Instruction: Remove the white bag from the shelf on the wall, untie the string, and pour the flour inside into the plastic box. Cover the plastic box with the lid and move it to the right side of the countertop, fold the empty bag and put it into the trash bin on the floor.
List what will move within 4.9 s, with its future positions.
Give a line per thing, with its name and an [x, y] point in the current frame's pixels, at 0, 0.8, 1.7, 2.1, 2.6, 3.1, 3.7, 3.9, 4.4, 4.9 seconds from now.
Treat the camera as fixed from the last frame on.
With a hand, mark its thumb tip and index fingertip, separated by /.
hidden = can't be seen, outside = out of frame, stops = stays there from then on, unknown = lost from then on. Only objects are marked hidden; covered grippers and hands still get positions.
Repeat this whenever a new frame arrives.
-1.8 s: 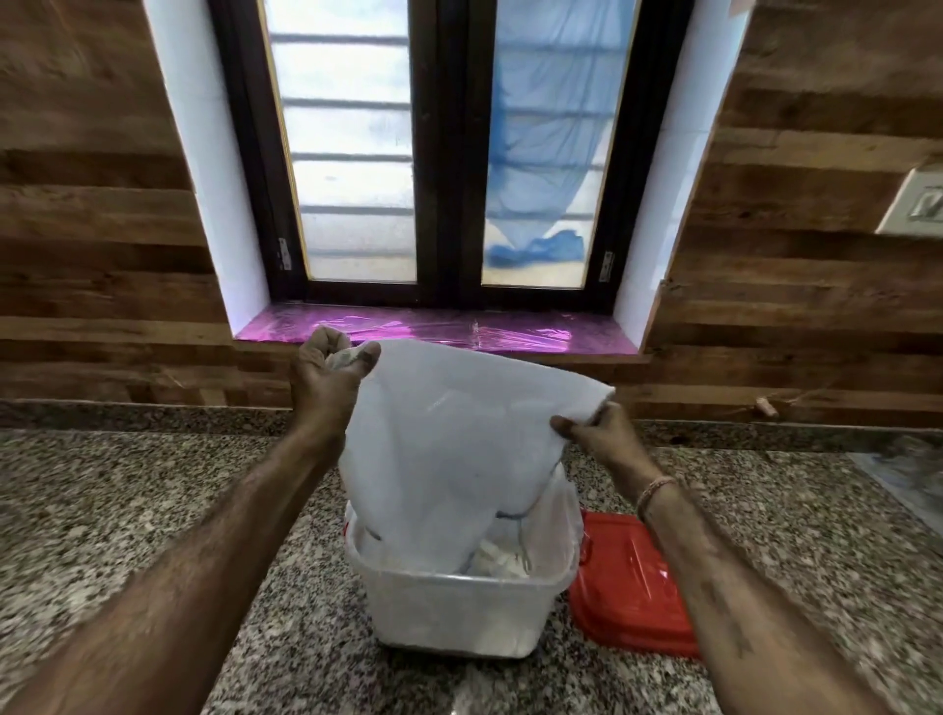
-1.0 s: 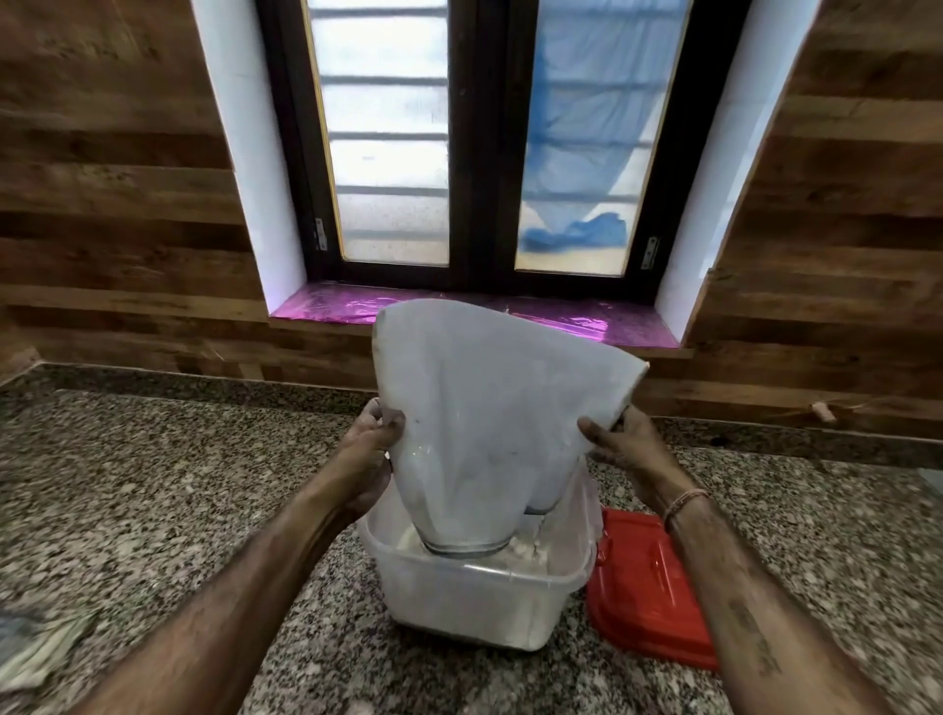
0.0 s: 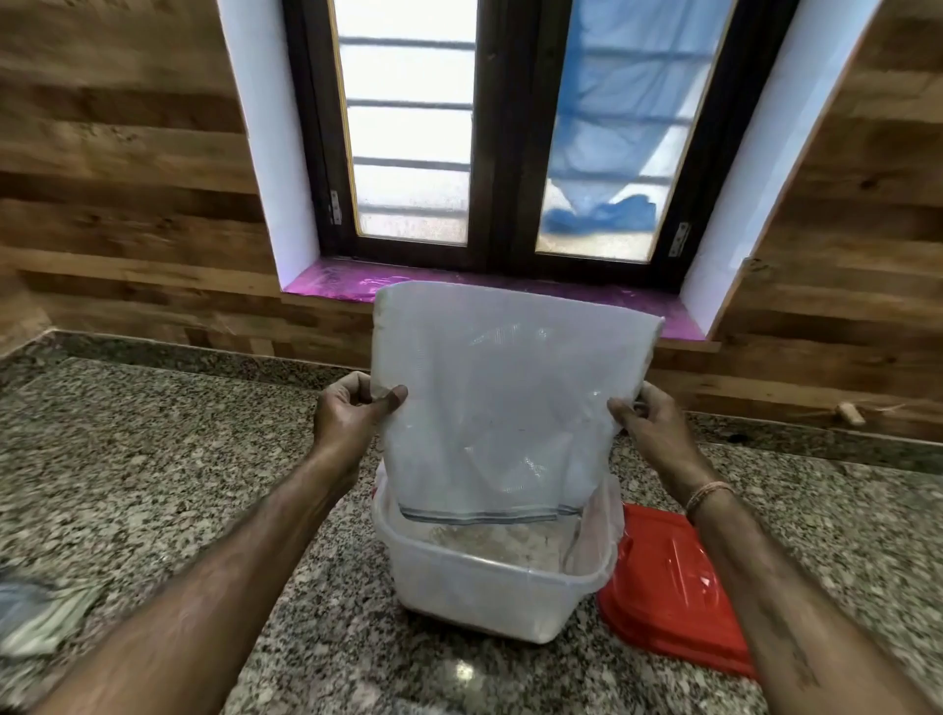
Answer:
white plastic bag: [504, 401] [274, 411] [243, 519] stops
red plastic lid: [675, 590] [675, 590] [675, 590] [675, 590] [675, 590] [689, 586] [660, 592] [723, 546] [605, 457] [498, 476]
left hand: [403, 394]/[381, 402] [190, 393]/[177, 399] [182, 488]/[168, 463] [279, 396]/[268, 377] [574, 475]/[537, 438] [639, 514]/[600, 490] [634, 511]/[592, 487] [638, 510]/[595, 485] [535, 391]/[510, 394] [424, 417]/[400, 414]
right hand: [611, 401]/[606, 392] [366, 371]/[372, 375] [328, 500]/[347, 486] [310, 390]/[326, 370] [653, 471]/[674, 460] [723, 615]/[792, 610] [719, 599]/[737, 596] [785, 559]/[809, 564] [687, 465]/[706, 458] [567, 471]/[612, 478]

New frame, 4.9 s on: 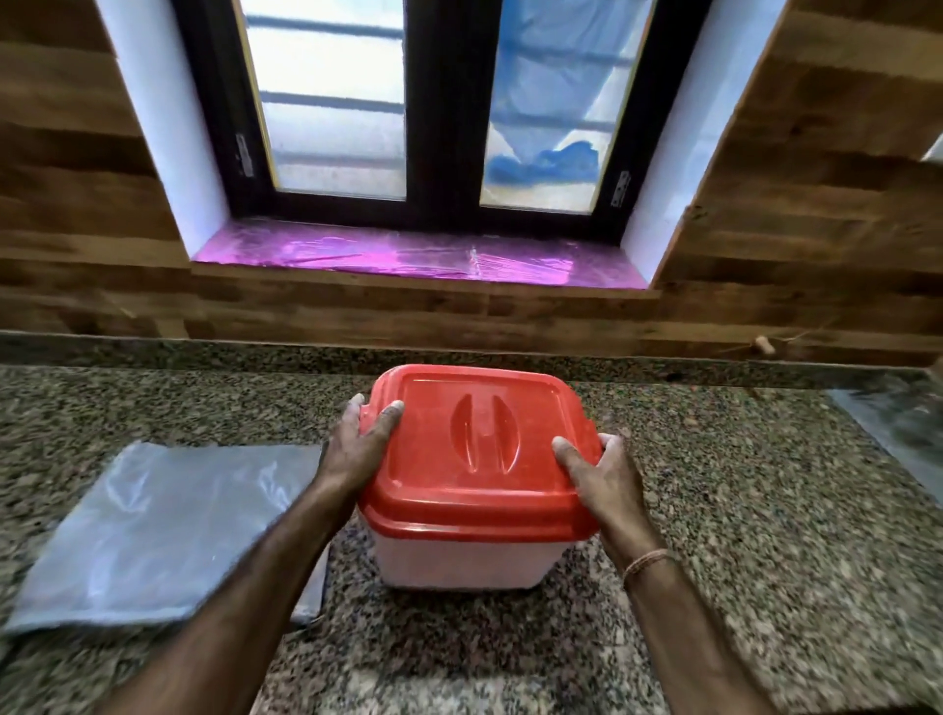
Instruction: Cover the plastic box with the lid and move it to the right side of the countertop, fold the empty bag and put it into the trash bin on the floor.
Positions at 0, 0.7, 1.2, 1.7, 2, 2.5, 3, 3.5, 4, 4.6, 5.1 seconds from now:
white plastic bag: [174, 531] [174, 531] [174, 531] [174, 531] [174, 531] [174, 531] [174, 531] [207, 534] [257, 519] [265, 541] [253, 560]
translucent plastic box: [469, 548] [469, 548] [470, 554] [477, 446] [473, 410] [472, 414] [483, 397] stops
red plastic lid: [482, 445] [481, 450] [480, 449] [480, 356] [478, 329] [480, 329] [488, 323] stops
left hand: [401, 393]/[366, 391] [403, 427]/[353, 419] [398, 425]/[363, 413] [420, 334]/[406, 365] [425, 307]/[411, 334] [420, 298]/[403, 322] [277, 435]/[235, 447] [113, 526]/[60, 536] [189, 580]/[185, 578] [141, 564]/[136, 580] [160, 558]/[138, 563]
right hand: [553, 432]/[590, 432] [565, 427]/[593, 443] [571, 432]/[576, 444] [546, 339]/[557, 358] [536, 318]/[544, 333] [536, 313]/[541, 330] [416, 427]/[468, 395] [295, 551]/[317, 554] [268, 529]/[295, 540] [338, 548]/[342, 549] [336, 563]/[344, 569]

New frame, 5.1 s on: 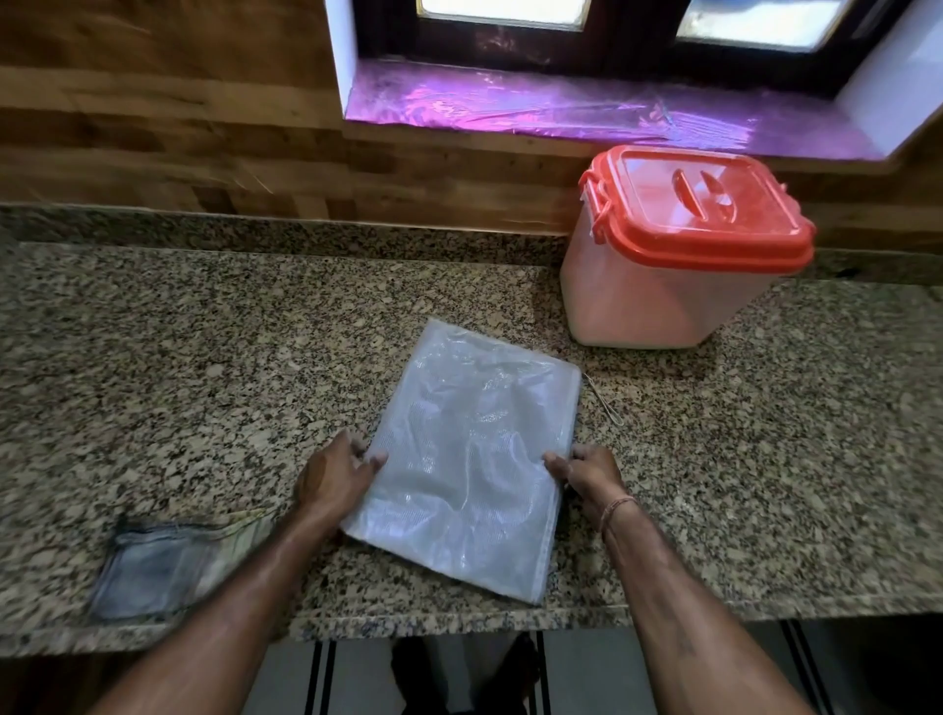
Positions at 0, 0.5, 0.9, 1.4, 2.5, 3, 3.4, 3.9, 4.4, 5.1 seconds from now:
white plastic bag: [469, 457] [472, 474] [448, 334] [443, 455] [456, 440] [435, 451] [428, 450] outside outside outside
left hand: [383, 453]/[362, 456] [399, 442]/[384, 454] [352, 307]/[351, 352] [374, 472]/[330, 416] [404, 419]/[390, 440] [396, 467]/[377, 479] [400, 477]/[386, 476] outside outside outside
right hand: [540, 460]/[546, 465] [555, 441]/[555, 453] [561, 331]/[548, 351] [531, 465]/[548, 492] [510, 427]/[507, 449] [486, 469]/[505, 476] [491, 472]/[499, 470] outside/[140, 673] outside outside

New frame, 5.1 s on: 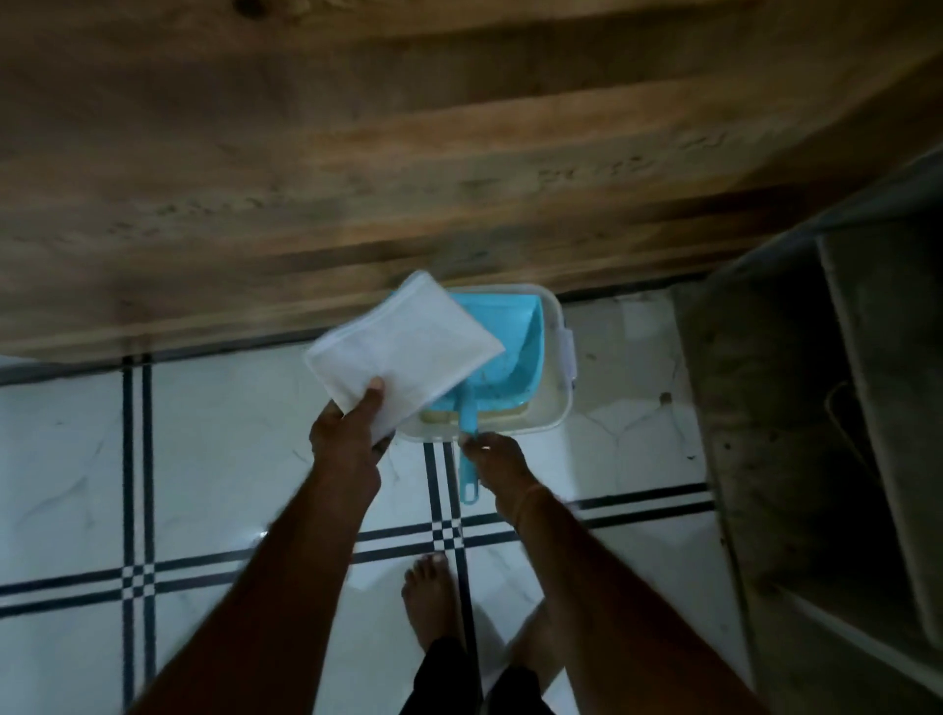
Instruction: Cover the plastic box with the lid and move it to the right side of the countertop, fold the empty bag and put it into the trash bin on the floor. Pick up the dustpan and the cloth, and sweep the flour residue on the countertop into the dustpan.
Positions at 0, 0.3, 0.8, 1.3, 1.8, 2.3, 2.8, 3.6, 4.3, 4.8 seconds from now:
white plastic bag: [404, 354] [395, 348] [489, 356] hidden hidden hidden hidden hidden hidden hidden
blue dustpan: [494, 357] [566, 394] [625, 431] outside hidden hidden hidden hidden hidden hidden
left hand: [382, 380]/[372, 384] [377, 378]/[364, 384] [453, 391]/[438, 388] [628, 520]/[543, 458] unknown
right hand: [459, 439]/[462, 450] [585, 496]/[579, 516] [639, 543]/[635, 547] outside unknown

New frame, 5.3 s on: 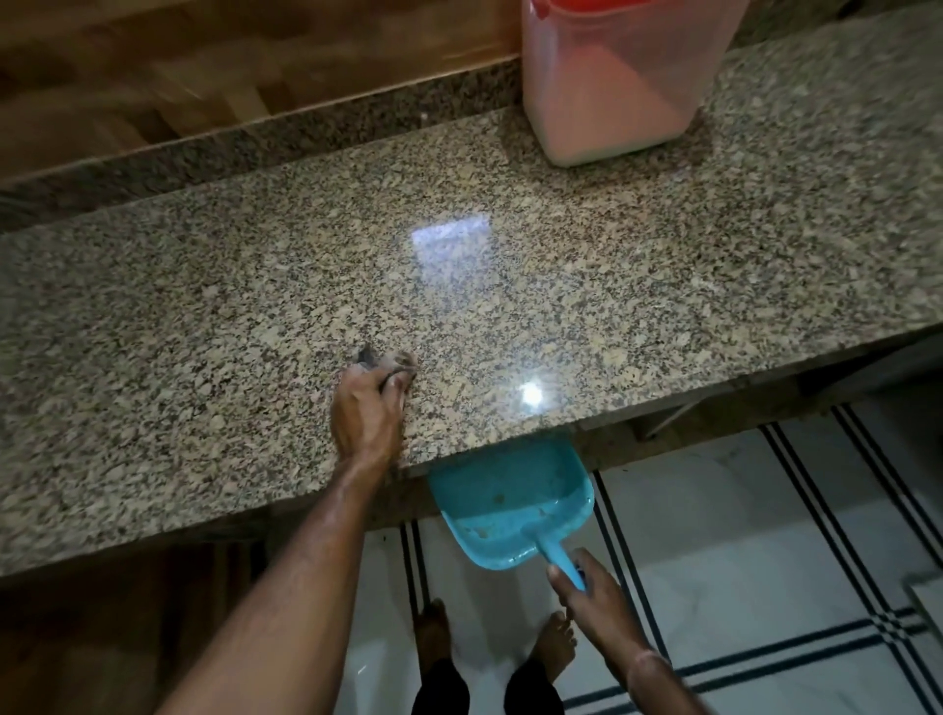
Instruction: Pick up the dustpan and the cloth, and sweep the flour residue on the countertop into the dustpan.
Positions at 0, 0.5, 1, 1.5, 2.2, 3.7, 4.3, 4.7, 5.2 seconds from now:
blue dustpan: [513, 501] [541, 501] [522, 493] [601, 479] [632, 460] [605, 447] [664, 430] [683, 443] [730, 447]
grey-green cloth: [383, 369] [485, 377] [366, 406] [363, 355] [437, 288] [496, 239] [525, 206] [630, 259] [710, 258]
left hand: [394, 372]/[384, 370] [497, 388]/[479, 380] [387, 405]/[373, 422] [376, 355]/[362, 378] [456, 290]/[442, 303] [512, 231]/[509, 243] [538, 202]/[532, 209] [653, 260]/[645, 265] [748, 255]/[731, 271]
right hand: [552, 568]/[557, 576] [557, 563]/[559, 568] [561, 564]/[562, 570] [627, 556]/[628, 562] [658, 518]/[659, 528] [602, 472]/[604, 491] [663, 475]/[662, 482] [713, 515]/[717, 526] [790, 534]/[797, 551]

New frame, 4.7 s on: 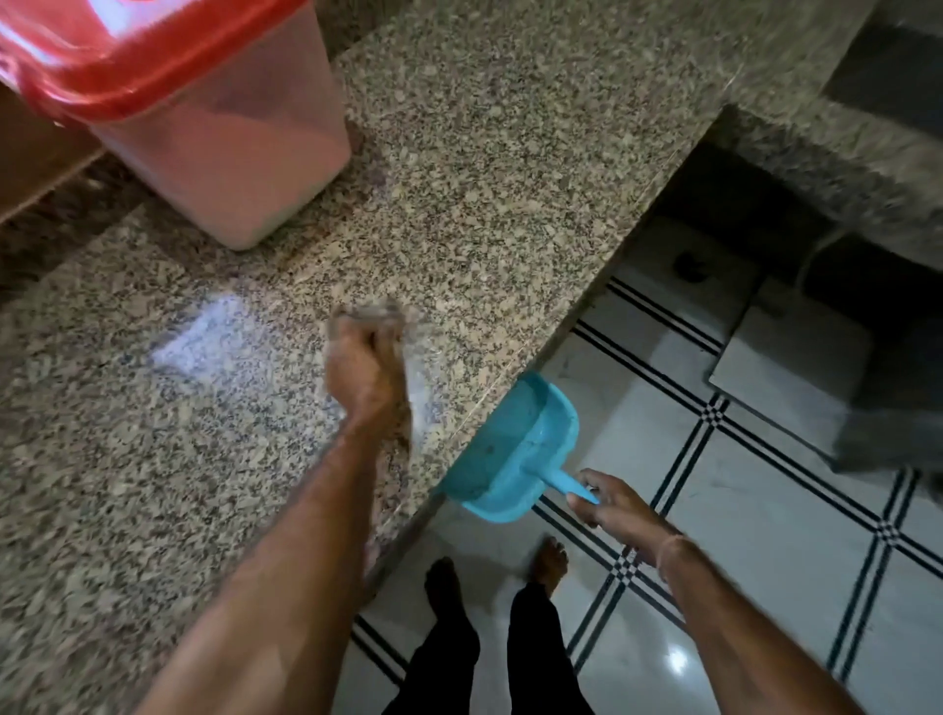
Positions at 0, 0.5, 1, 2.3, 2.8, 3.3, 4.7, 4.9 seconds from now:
blue dustpan: [516, 450] [552, 419] [567, 401] [580, 386] [569, 404] [554, 442] [525, 481] [526, 479]
grey-green cloth: [373, 321] [444, 280] [458, 241] [570, 196] [560, 271] [471, 256] [428, 431] [404, 409]
left hand: [391, 318]/[387, 325] [466, 270]/[463, 286] [478, 236]/[479, 251] [574, 203]/[580, 206] [559, 280]/[557, 291] [470, 245]/[473, 263] [432, 445]/[433, 441] [384, 412]/[401, 429]
right hand: [568, 499]/[576, 504] [624, 465]/[635, 472] [633, 440]/[636, 446] [632, 441]/[637, 450] [624, 464]/[627, 476] [625, 502]/[621, 495] [602, 544]/[606, 548] [608, 537]/[616, 543]

